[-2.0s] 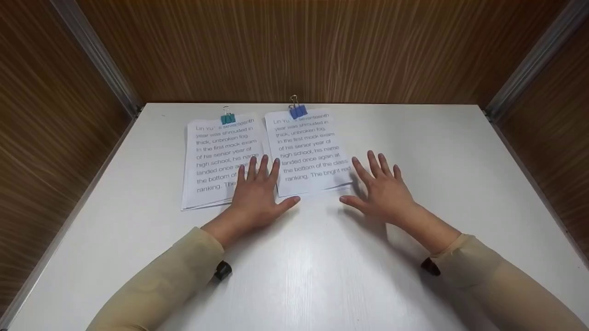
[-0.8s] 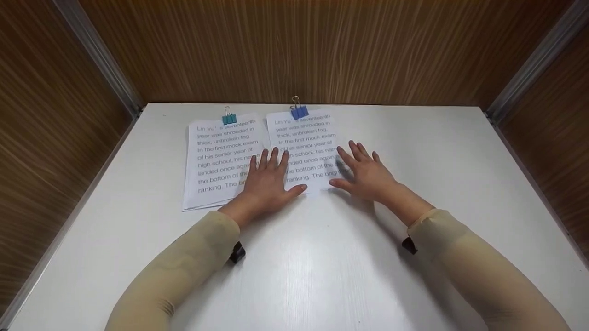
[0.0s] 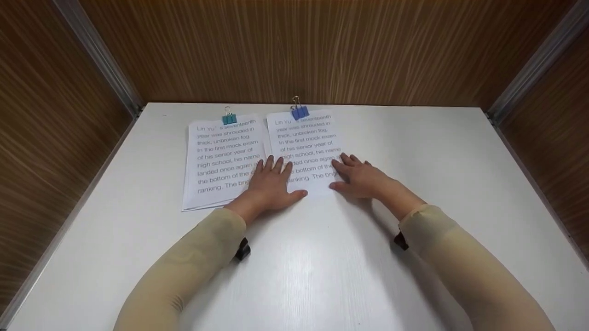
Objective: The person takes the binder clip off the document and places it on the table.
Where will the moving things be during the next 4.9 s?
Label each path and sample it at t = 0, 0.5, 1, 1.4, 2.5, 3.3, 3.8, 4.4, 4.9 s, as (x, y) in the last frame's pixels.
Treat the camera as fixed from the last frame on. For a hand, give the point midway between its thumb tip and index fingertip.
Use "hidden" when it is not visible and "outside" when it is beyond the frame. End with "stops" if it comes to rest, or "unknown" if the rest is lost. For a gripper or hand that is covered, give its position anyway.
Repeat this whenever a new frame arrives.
stack of printed white pages: (306, 151) (307, 151) (309, 153) (313, 158) (325, 177) (327, 192) (327, 201) stops
blue binder clip: (300, 112) (300, 112) (303, 115) (306, 118) (322, 132) (324, 145) (323, 151) stops
right hand: (337, 170) (335, 171) (338, 174) (341, 179) (351, 205) (354, 223) (355, 232) stops

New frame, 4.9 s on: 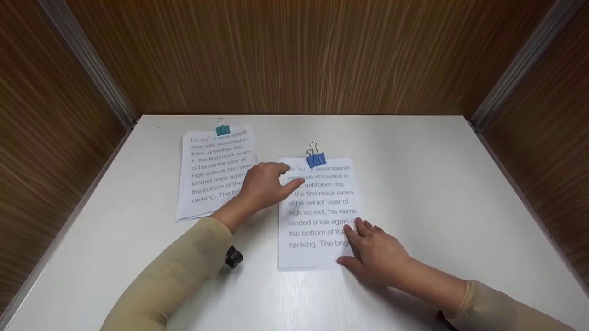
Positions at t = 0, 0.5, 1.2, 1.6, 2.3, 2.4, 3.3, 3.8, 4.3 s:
blue binder clip: (316, 160) (316, 160) (316, 160) (316, 160) (316, 160) (316, 160) (316, 153) (324, 151) (331, 156)
left hand: (302, 174) (299, 156) (298, 162) (298, 158) (297, 163) (297, 164) (296, 159) (300, 159) (305, 165)
right hand: (348, 240) (347, 241) (348, 241) (348, 241) (348, 241) (349, 240) (356, 222) (364, 155) (346, 131)

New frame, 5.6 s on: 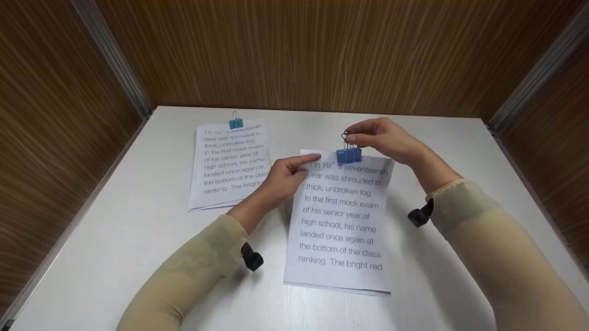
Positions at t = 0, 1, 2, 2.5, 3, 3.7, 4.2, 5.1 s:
blue binder clip: (349, 155) (418, 143) (440, 175) stops
left hand: (319, 162) (315, 164) (313, 165) (313, 165) (313, 166) (310, 166) (315, 170) (313, 236)
right hand: (350, 134) (429, 126) (451, 159) (452, 162) (455, 164) (464, 157) (426, 168) (368, 242)

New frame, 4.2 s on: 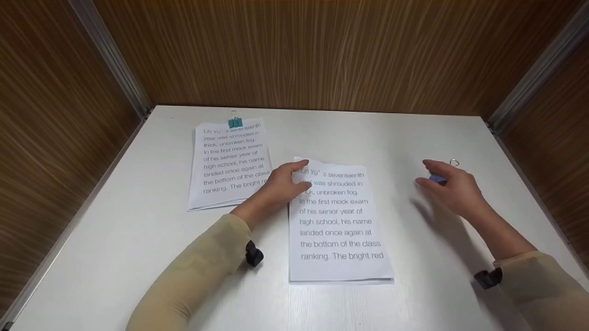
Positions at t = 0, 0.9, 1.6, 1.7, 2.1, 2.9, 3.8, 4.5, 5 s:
stack of printed white pages: (336, 217) (336, 219) (345, 212) (348, 210) (358, 206) (375, 203) (388, 202) stops
left hand: (314, 170) (312, 236) (319, 232) unknown
right hand: (425, 169) (367, 242) (376, 240) (379, 239) (388, 234) (406, 234) (419, 235) (397, 207) (320, 191)

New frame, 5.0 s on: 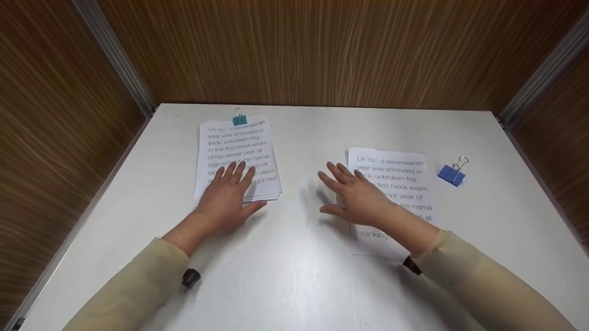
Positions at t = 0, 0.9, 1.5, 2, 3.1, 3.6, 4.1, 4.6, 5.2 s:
printed pages with a teal binder clip: (237, 160) (237, 159) (238, 159) (244, 163) (273, 174) stops
left hand: (265, 182) (234, 194) (235, 195) (243, 201) (270, 216) stops
right hand: (325, 189) (275, 191) (276, 191) (284, 195) (313, 213) (312, 213) unknown

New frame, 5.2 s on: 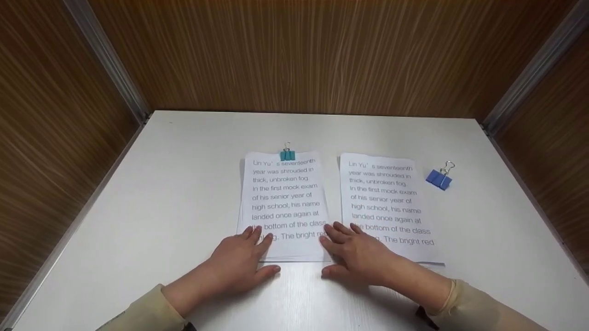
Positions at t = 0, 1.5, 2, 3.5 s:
left hand: (279, 248) (265, 156) (267, 152) (272, 145)

